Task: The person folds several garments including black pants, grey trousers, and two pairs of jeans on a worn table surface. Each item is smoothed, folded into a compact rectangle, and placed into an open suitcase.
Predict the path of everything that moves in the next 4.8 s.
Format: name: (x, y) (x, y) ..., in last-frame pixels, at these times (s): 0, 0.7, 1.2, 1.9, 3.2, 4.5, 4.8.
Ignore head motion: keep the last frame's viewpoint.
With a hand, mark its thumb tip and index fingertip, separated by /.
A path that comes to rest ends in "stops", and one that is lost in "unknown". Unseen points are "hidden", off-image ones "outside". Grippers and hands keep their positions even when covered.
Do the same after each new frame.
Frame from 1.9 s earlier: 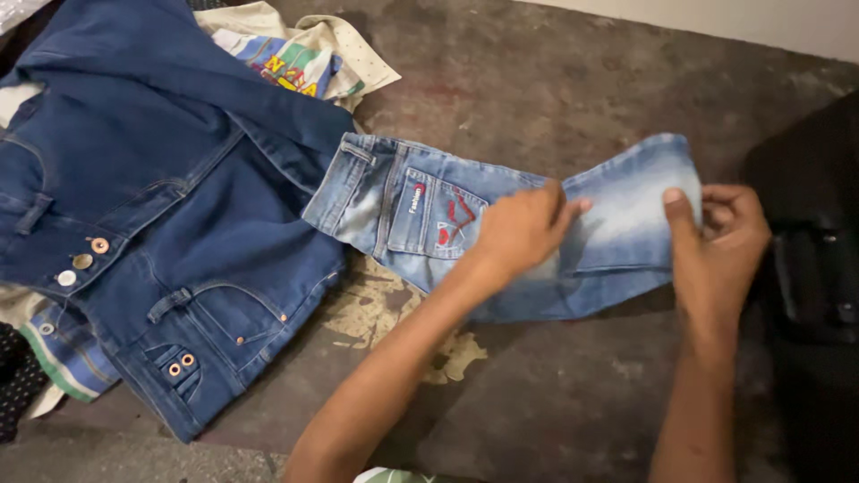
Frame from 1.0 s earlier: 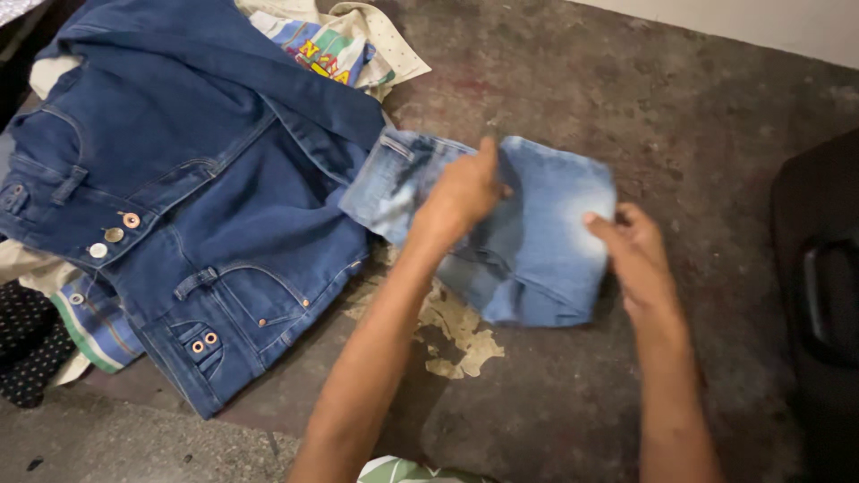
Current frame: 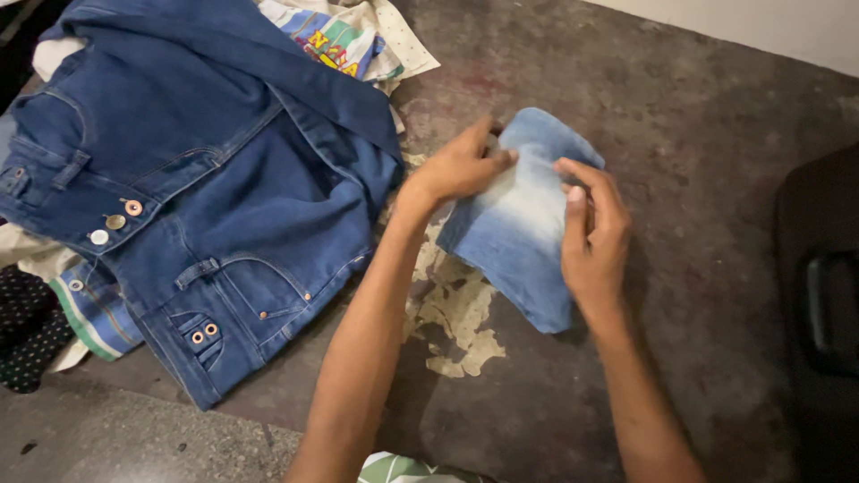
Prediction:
small faded light blue jeans: (523, 219) (513, 213) (525, 196) (530, 184) (532, 139) (534, 163) (539, 156)
left hand: (518, 152)/(503, 123) (515, 158)/(512, 121) (507, 163)/(484, 130) (550, 141)/(538, 92) (523, 113)/(480, 62) (503, 128)/(486, 133) (509, 112)/(506, 128)
right hand: (568, 187)/(563, 159) (496, 217)/(514, 157) (526, 187)/(540, 129) (540, 184)/(559, 136) (520, 186)/(549, 117) (509, 240)/(531, 164) (503, 238)/(541, 155)

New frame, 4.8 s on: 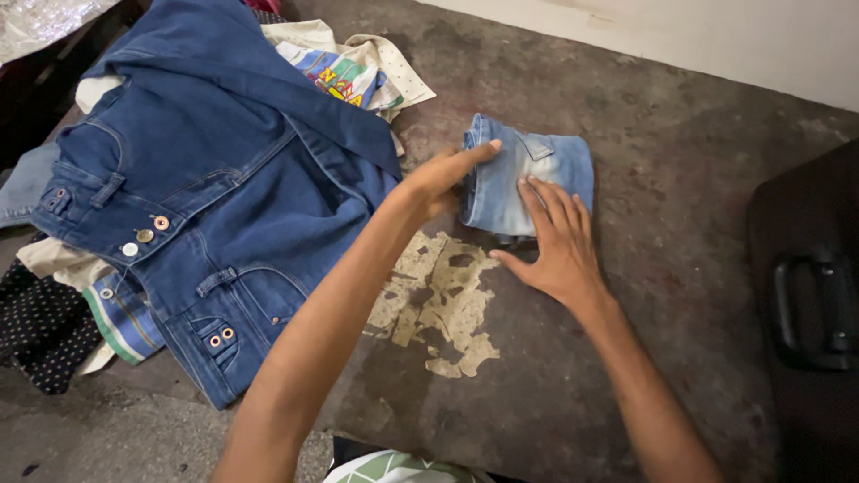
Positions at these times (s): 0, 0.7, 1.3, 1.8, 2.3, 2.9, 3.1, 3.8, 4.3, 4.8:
small faded light blue jeans: (526, 181) (578, 237) (572, 247) (591, 269) (616, 284) outside outside outside outside outside
left hand: (498, 143)/(497, 157) (551, 163)/(538, 160) (558, 234)/(536, 181) (562, 257)/(519, 200) (581, 258)/(534, 206) outside/(792, 200) outside outside outside outside
right hand: (496, 255)/(527, 180) (598, 185)/(599, 139) (571, 236)/(589, 195) (583, 262)/(623, 231) (639, 260)/(663, 256) outside unknown

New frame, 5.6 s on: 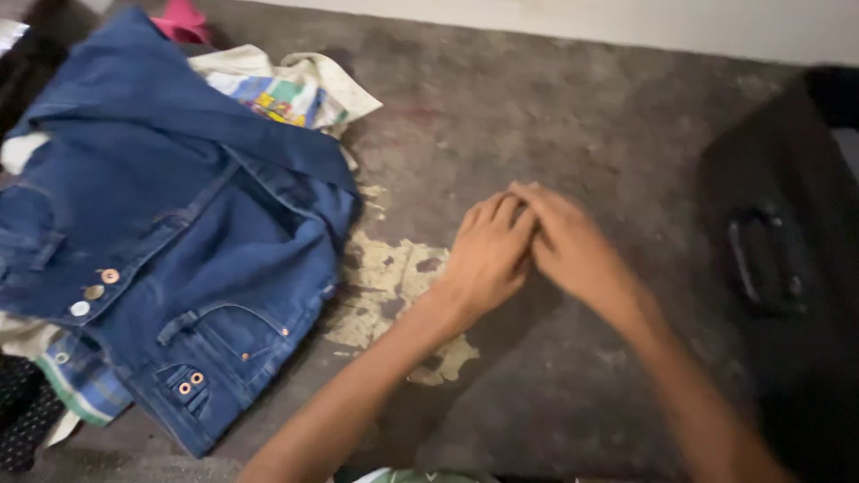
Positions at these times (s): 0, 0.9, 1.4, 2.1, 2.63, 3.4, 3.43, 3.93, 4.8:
dark blue high-waisted jeans: (172, 231) (127, 223) (271, 209) (450, 214) (437, 220) (380, 201) (378, 201) (364, 208) (402, 198)
left hand: (523, 255)/(535, 203) (325, 225)/(290, 179) (435, 205)/(430, 176) (542, 162)/(536, 154) (421, 274)/(384, 231) (387, 216)/(390, 193) (382, 219)/(385, 196) (357, 233)/(357, 215) (507, 193)/(505, 147)
right hand: (536, 232)/(517, 185) (329, 178)/(335, 164) (491, 75)/(497, 69) (610, 208)/(618, 195) (599, 254)/(644, 215) (407, 246)/(442, 158) (398, 250)/(428, 163) (358, 253)/(360, 186) (501, 227)/(518, 183)

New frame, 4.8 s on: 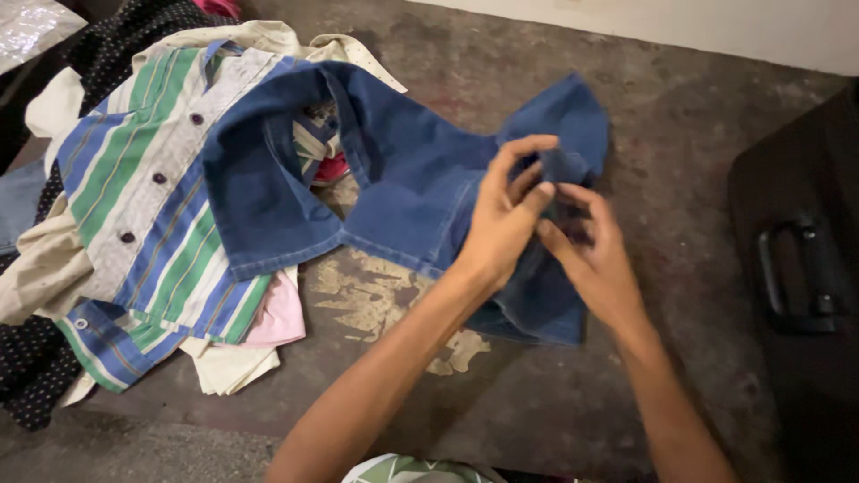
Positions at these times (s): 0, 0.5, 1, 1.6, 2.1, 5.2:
dark blue high-waisted jeans: (450, 195) (471, 198) (466, 188) (468, 186) (436, 216) (368, 183)
left hand: (548, 197)/(550, 152) (512, 226)/(486, 179) unknown
right hand: (539, 232)/(559, 189) (590, 261)/(602, 213) (589, 268)/(601, 221) (508, 295)/(524, 244) (380, 324)/(384, 275) (459, 299)/(453, 253)

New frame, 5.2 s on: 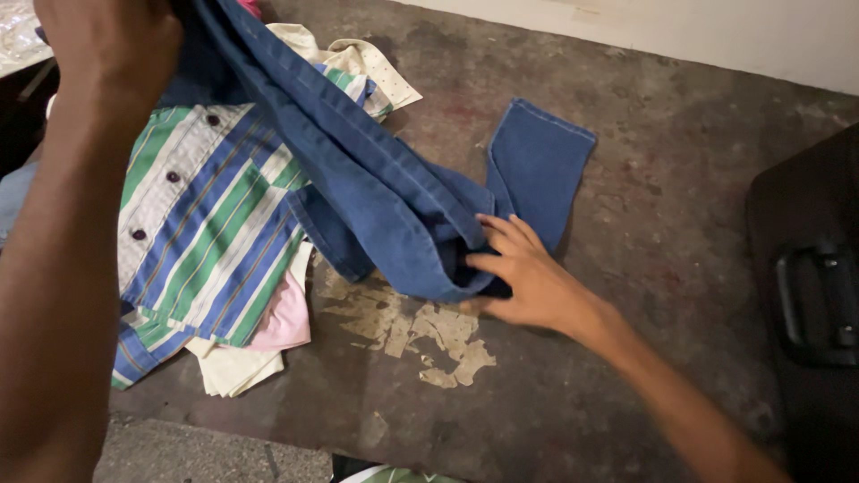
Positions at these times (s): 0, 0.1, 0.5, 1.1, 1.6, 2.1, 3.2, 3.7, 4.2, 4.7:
dark blue high-waisted jeans: (383, 188) (381, 185) (460, 131) (419, 198) (429, 181) (388, 185) (400, 211) (408, 214) (420, 214) (424, 216)
left hand: (143, 8)/(143, 3) (141, 6)/(142, 0) (138, 3)/outside (198, 43)/(205, 20) (250, 74)/(237, 73) (183, 41)/(168, 49) (443, 156)/(437, 138) (440, 154)/(433, 143) stops
right hand: (470, 309)/(465, 261) (475, 283)/(469, 256) (728, 147)/(721, 161) (772, 134)/(776, 152) (604, 185)/(615, 184) (661, 156)/(664, 163) (691, 225)/(708, 225) (754, 259)/(781, 254) (776, 237)/(793, 206) (826, 197)/(857, 170)

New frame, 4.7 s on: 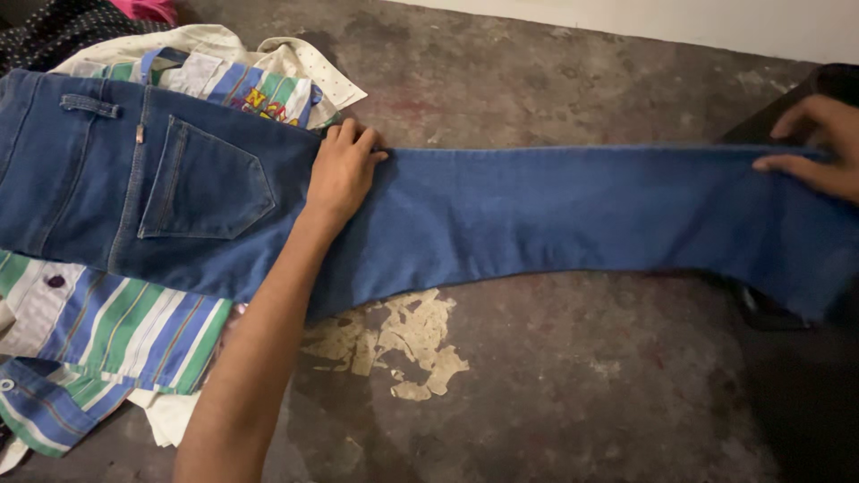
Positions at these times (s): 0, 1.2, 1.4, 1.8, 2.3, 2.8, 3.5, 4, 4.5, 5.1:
dark blue high-waisted jeans: (376, 219) (323, 213) (321, 211) (328, 214) (337, 216) (343, 231) (331, 227) (329, 236) (328, 229) (345, 236)
left hand: (385, 157)/(377, 146) (568, 163)/(590, 169) (549, 185)/(531, 149) (537, 194)/(533, 127) (635, 207)/(620, 185) (603, 156)/(583, 144) (511, 231)/(505, 194) (519, 236)/(461, 180) (472, 226)/(460, 177) (494, 242)/(489, 210)
right hand: (760, 164)/(786, 136) (633, 146)/(664, 103) (616, 194)/(637, 173) (625, 217)/(649, 201) (670, 210)/(688, 201) (654, 195)/(659, 180) (583, 228)/(597, 225) (578, 226)/(592, 224) (520, 256)/(531, 213) (589, 243)/(598, 227)

